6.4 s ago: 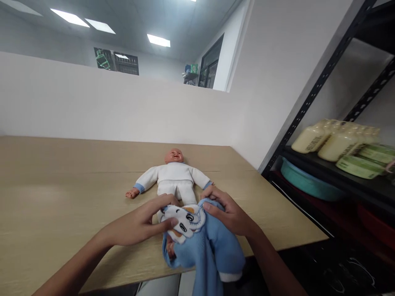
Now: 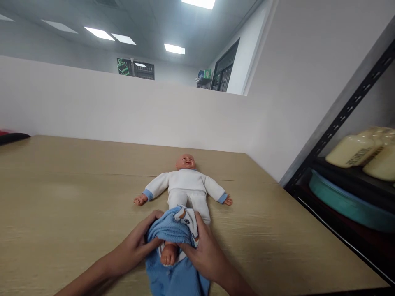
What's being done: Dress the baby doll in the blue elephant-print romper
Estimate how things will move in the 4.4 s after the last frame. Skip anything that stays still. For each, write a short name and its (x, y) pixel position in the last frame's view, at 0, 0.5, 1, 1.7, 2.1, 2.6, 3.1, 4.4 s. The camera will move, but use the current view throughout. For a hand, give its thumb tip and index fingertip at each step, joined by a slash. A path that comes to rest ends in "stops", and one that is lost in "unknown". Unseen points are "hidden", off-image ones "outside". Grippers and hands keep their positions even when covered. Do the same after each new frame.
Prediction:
blue elephant-print romper: (176, 247) (178, 230) (182, 221) (180, 223) (181, 232) (192, 238) (198, 240) (196, 255)
left hand: (165, 236)/(170, 223) (165, 220)/(170, 215) (167, 200)/(178, 200) (166, 198)/(165, 206) (165, 196)/(163, 200) (189, 226)/(194, 203) (201, 219)/(204, 217) (193, 235)/(199, 229)
right hand: (178, 246)/(183, 212) (184, 237)/(182, 221) (197, 199)/(191, 196) (194, 205)/(192, 207) (203, 230)/(201, 231) (207, 208)/(200, 212) (208, 238)/(201, 222) (206, 280)/(208, 281)

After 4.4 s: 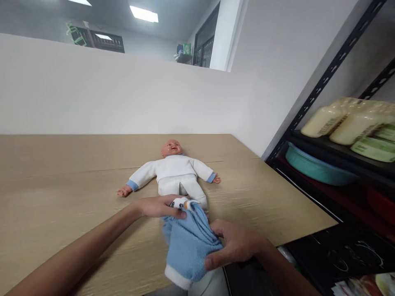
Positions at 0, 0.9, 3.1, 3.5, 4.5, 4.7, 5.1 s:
blue elephant-print romper: (190, 238) (194, 226) (202, 231) (195, 225) (193, 199) (195, 204) (188, 203)
left hand: (185, 220)/(191, 213) (181, 239)/(189, 227) (202, 228)/(208, 215) (201, 218)/(208, 194) (197, 191)/(198, 183) (198, 193)/(198, 186) unknown
right hand: (202, 259)/(203, 258) (210, 232)/(197, 224) (210, 240)/(215, 234) (211, 219)/(211, 212) (210, 185)/(203, 181) (199, 173)/(198, 175) (195, 178)/(193, 177)

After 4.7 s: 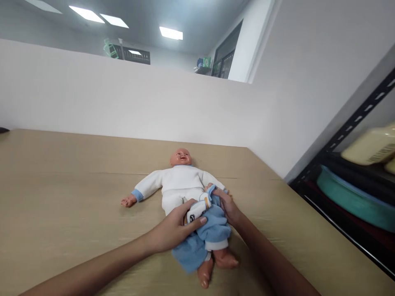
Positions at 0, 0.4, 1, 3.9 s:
baby doll in white outfit: (183, 190) (183, 190) (183, 190) (174, 199)
blue elephant-print romper: (202, 230) (194, 225) (185, 204) (173, 211)
right hand: (210, 191)/(209, 193) (205, 197)/(202, 194) (196, 174)/(196, 177) (202, 195)/(196, 192)

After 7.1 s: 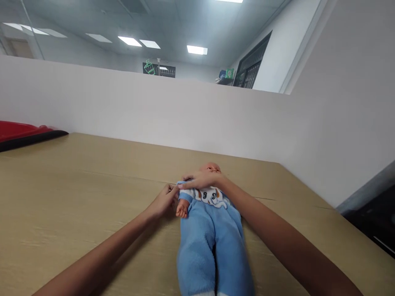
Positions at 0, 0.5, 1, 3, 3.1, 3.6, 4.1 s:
baby doll in white outfit: (210, 210) (209, 208) (209, 207) (210, 215) (212, 215) (215, 217) (217, 216)
blue elephant-print romper: (212, 234) (210, 233) (210, 231) hidden (210, 238) (211, 242) (216, 243)
left hand: (182, 184)/(177, 194) (190, 193)/(184, 195) (172, 208)/(168, 207) unknown
right hand: (181, 189)/(182, 190) (178, 183)/(178, 184) (199, 179)/(198, 178) (242, 211)/(242, 208) (245, 214)/(244, 204) (261, 221)/(258, 204) (243, 208)/(244, 200)

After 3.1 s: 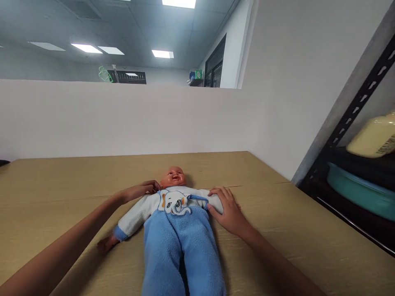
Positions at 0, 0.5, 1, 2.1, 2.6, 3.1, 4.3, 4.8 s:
left hand: (159, 188)/(160, 191) (199, 200)/(197, 198) (201, 207)/(206, 207) (191, 187)/(189, 189) (182, 186)/(186, 185) (177, 188)/(182, 189) (195, 198)/(197, 195) (148, 217)/(150, 210)
right hand: (211, 207)/(209, 198) (226, 210)/(222, 195) (206, 202)/(206, 194) unknown

